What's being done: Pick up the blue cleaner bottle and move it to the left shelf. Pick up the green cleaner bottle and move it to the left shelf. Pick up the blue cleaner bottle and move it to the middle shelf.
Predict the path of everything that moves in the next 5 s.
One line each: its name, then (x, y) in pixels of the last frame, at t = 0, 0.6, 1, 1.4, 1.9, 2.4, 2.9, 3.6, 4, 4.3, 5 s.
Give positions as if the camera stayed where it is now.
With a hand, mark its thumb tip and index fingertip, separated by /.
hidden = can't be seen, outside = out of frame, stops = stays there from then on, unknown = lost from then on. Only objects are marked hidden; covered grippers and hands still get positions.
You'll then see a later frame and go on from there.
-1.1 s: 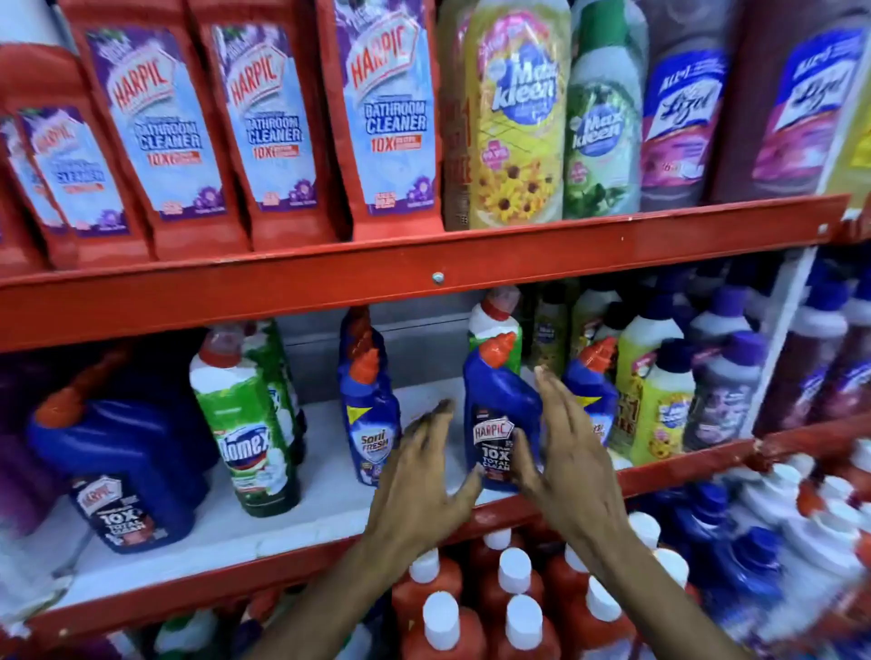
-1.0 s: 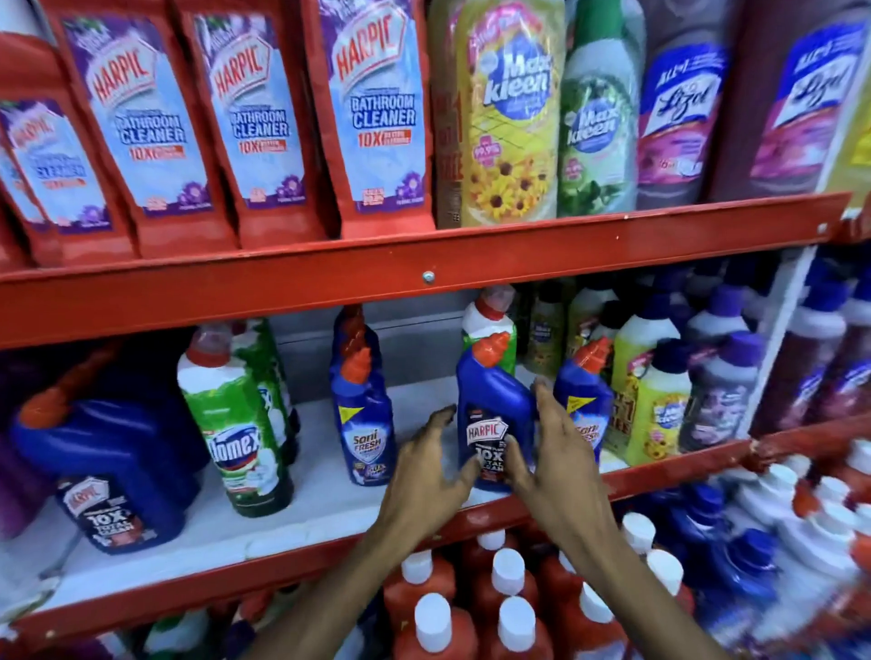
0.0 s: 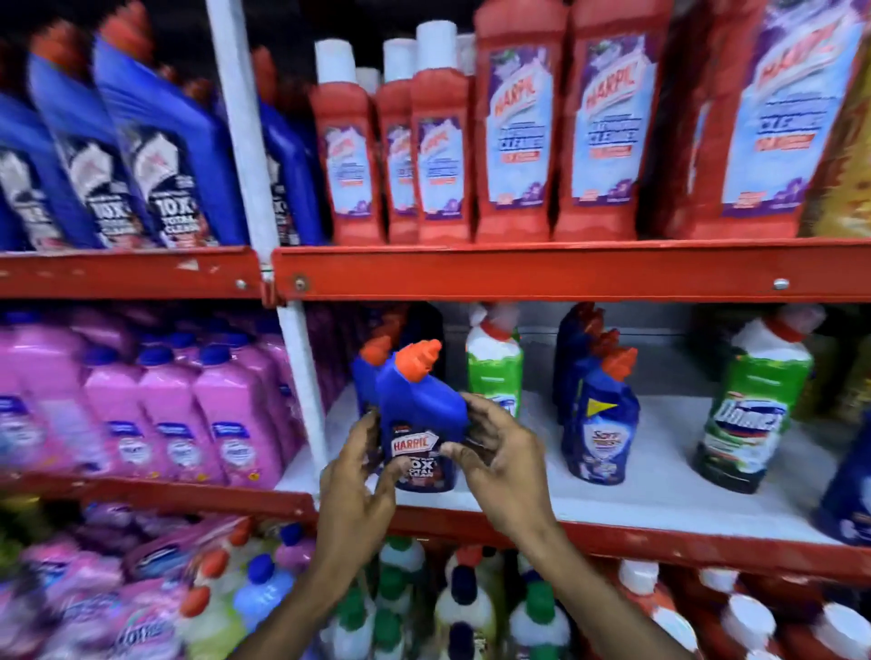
blue Harpic toilet cleaner bottle: (419, 422) (380, 431) (375, 438) stops
green Domex cleaner bottle: (753, 404) (753, 404) (753, 404) (753, 404) (745, 396) (703, 414) (502, 421) stops
blue Sani Fresh cleaner bottle: (851, 487) (851, 487) (851, 487) (851, 487) (851, 487) (851, 487) (851, 487) (851, 487) (851, 487) (853, 467) (634, 442)
left hand: (401, 460)/(387, 404) (367, 462)/(336, 406) (513, 483)/(506, 409) (702, 486)/(707, 413) (717, 437)/(709, 397) (677, 455)/(655, 405) (499, 462)/(485, 422) (601, 500)/(585, 434) (811, 540)/(807, 459) outside/(846, 450) (637, 475)/(611, 428)
right hand: (447, 454)/(453, 400) (405, 444)/(427, 399) (584, 475)/(603, 402) (734, 482)/(784, 419) (766, 447)/(771, 403) (715, 459)/(731, 417) (521, 460)/(525, 419) (671, 486)/(683, 424) outside outside (668, 481)/(672, 441)

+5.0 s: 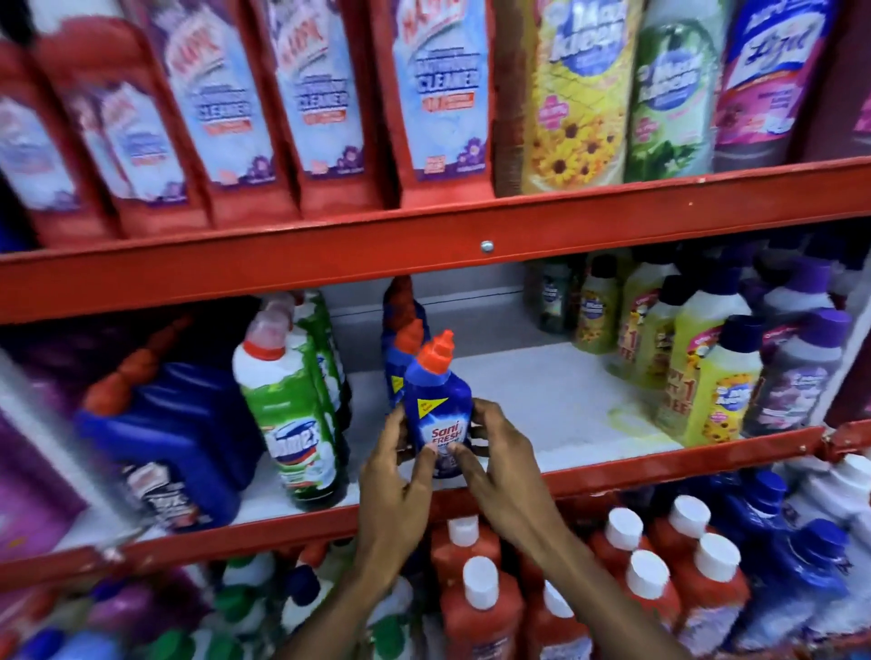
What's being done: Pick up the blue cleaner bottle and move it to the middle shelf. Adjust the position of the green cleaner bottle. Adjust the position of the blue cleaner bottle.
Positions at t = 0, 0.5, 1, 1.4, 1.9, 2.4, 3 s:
blue Sani Fresh cleaner bottle: (438, 410) (419, 423) stops
left hand: (431, 443)/(409, 401) (409, 452)/(381, 414) (405, 443)/(394, 414) (305, 468)/(299, 436) (292, 451)/(274, 425) (179, 499)/(162, 468) (142, 489)/(128, 463)
right hand: (456, 443)/(459, 404) (441, 442)/(449, 406) (445, 434)/(431, 408) (434, 446)/(417, 430) (324, 457)/(326, 424) (293, 473)/(281, 448) (195, 488)/(217, 443)

